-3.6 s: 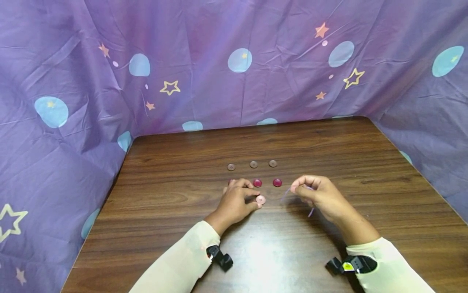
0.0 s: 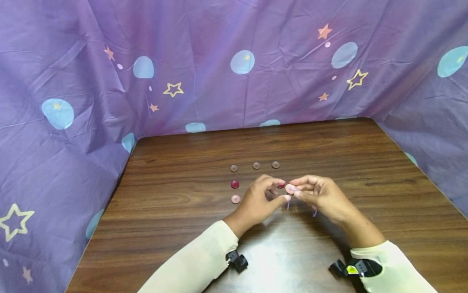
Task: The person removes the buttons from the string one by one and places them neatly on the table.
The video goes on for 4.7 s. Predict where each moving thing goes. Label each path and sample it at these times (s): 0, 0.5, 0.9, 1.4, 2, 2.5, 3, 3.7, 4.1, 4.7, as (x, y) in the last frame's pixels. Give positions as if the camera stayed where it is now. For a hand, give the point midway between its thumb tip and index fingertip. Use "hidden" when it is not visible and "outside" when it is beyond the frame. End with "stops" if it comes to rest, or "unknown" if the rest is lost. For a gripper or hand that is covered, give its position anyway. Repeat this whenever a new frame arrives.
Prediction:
thin purple string: (301, 191) (301, 192) (301, 191) (301, 188) (306, 183) (314, 177) (322, 173) (330, 171) stops
right hand: (298, 188) (299, 189) (299, 188) (301, 187) (309, 183) (319, 178) (326, 174) (335, 171) stops

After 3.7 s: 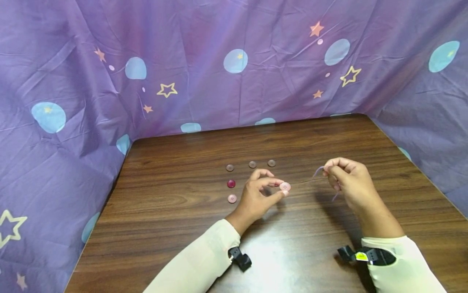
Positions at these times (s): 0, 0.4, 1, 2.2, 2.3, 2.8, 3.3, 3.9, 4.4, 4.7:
light pink button: (285, 187) (283, 189) (282, 193) (279, 195) stops
left hand: (290, 187) (288, 189) (287, 192) (285, 195) stops

